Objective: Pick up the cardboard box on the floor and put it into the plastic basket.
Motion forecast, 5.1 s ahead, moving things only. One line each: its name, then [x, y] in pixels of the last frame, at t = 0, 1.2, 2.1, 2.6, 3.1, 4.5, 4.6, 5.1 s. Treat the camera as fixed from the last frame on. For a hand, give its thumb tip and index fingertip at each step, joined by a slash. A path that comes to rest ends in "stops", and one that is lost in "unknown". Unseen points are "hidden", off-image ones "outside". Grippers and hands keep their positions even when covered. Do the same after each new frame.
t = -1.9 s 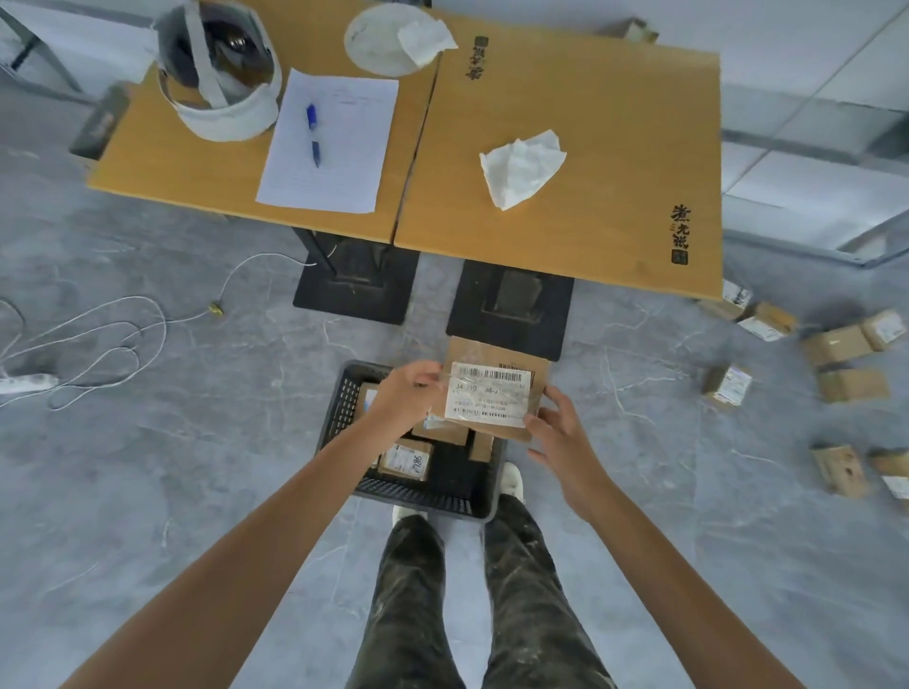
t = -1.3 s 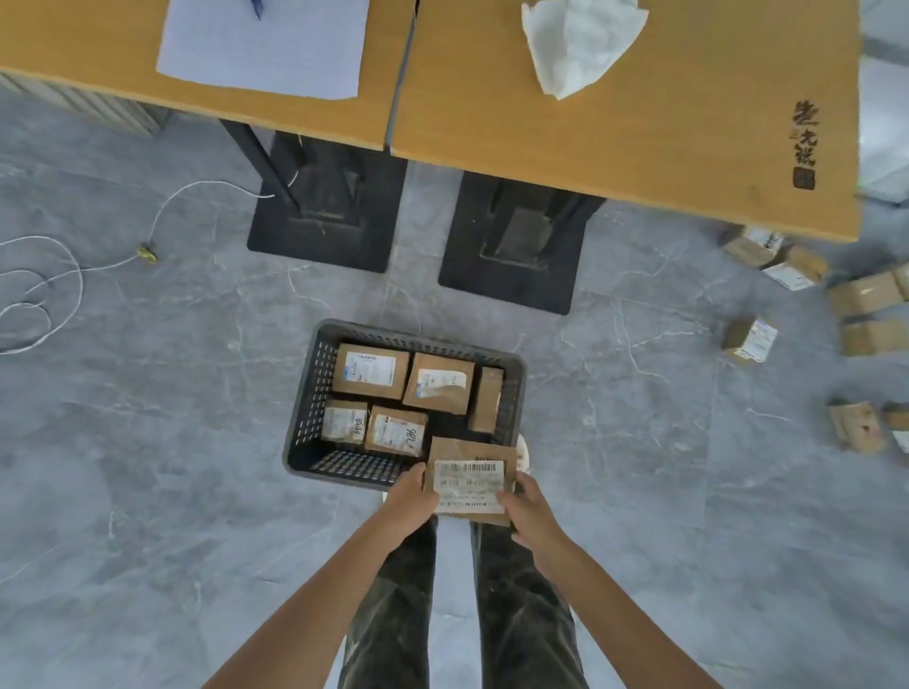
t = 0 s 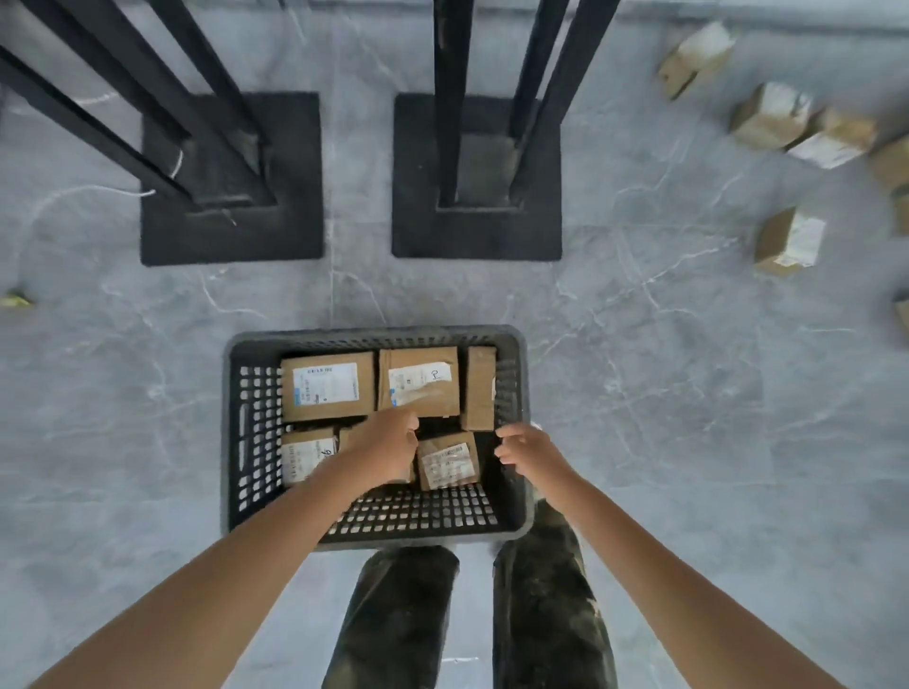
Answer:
cardboard box with blue-marked label: [790, 240] [790, 240] [790, 240] [790, 240] [790, 240] outside outside hidden

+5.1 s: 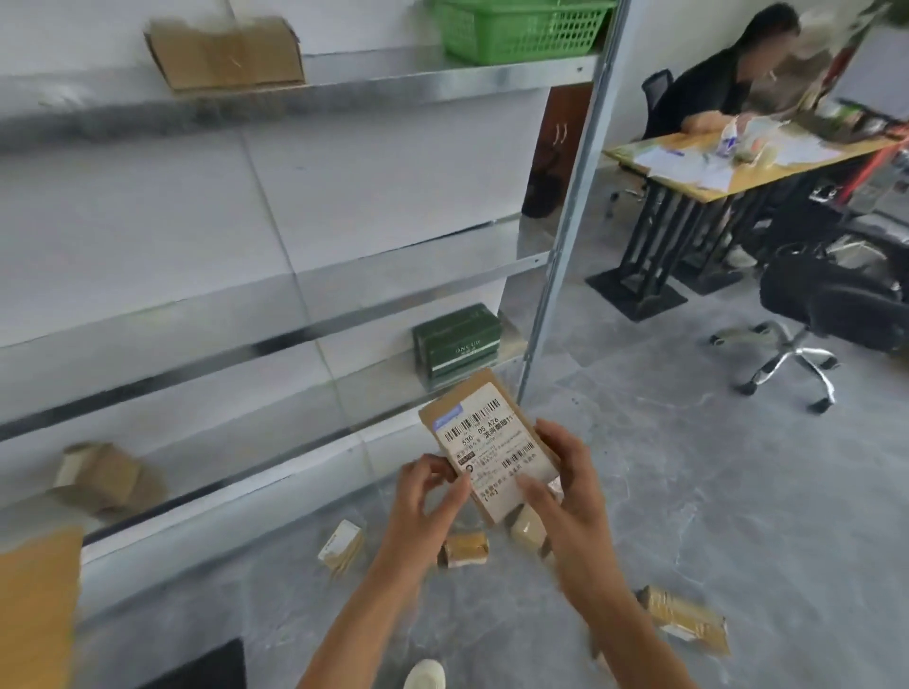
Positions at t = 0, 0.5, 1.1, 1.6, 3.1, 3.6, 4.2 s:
cardboard box with blue-marked label: [490, 448] [433, 618] hidden hidden hidden hidden outside
left hand: [476, 479]/[464, 470] outside/[337, 677] unknown
right hand: [524, 481]/[536, 433] outside/[527, 607] unknown

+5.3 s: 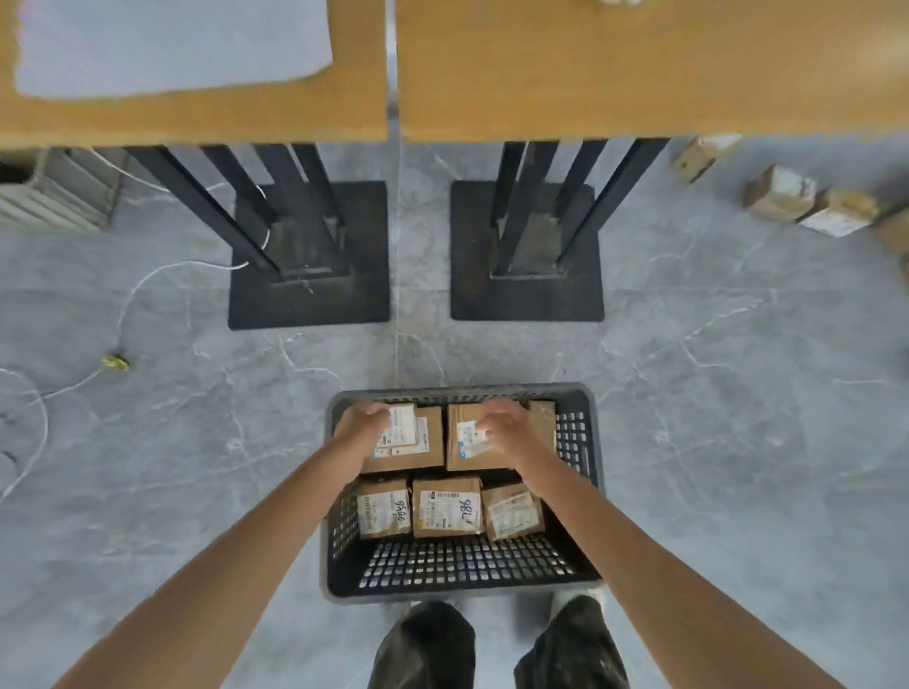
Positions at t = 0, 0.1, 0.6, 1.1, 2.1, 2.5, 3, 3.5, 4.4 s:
cardboard box with black handwriting on label: [781, 193] [781, 193] [781, 193] [781, 193] [781, 193] [781, 193] [781, 193] [781, 193] outside
left hand: [385, 416]/[392, 415] [397, 393]/[407, 392] unknown
right hand: [482, 419]/[474, 410] [486, 378]/[469, 374] unknown

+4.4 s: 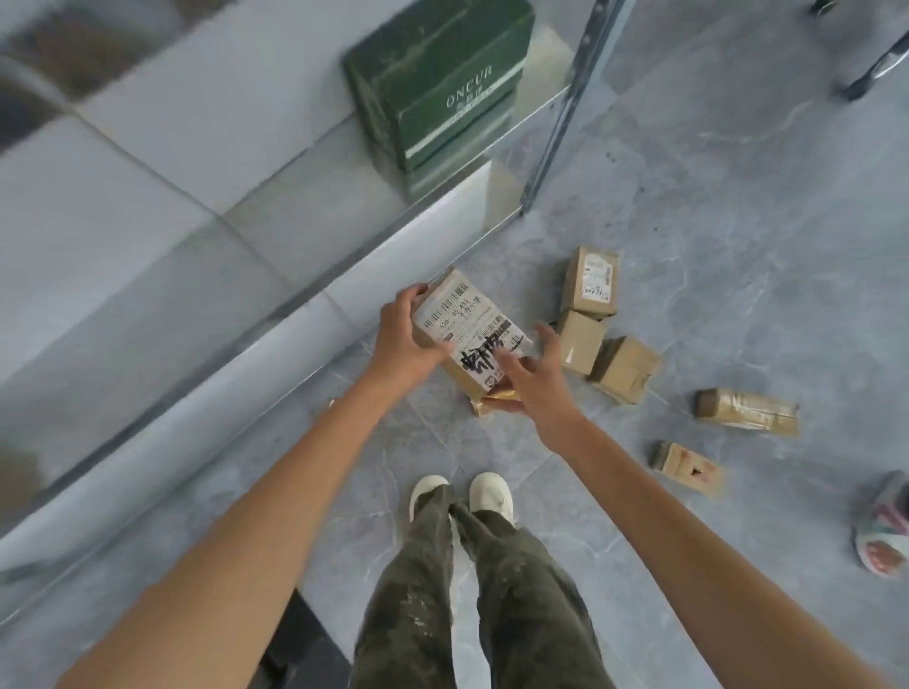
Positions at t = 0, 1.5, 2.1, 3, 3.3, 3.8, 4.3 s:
cardboard box with black handwriting on label: [470, 334] hidden hidden hidden hidden hidden outside

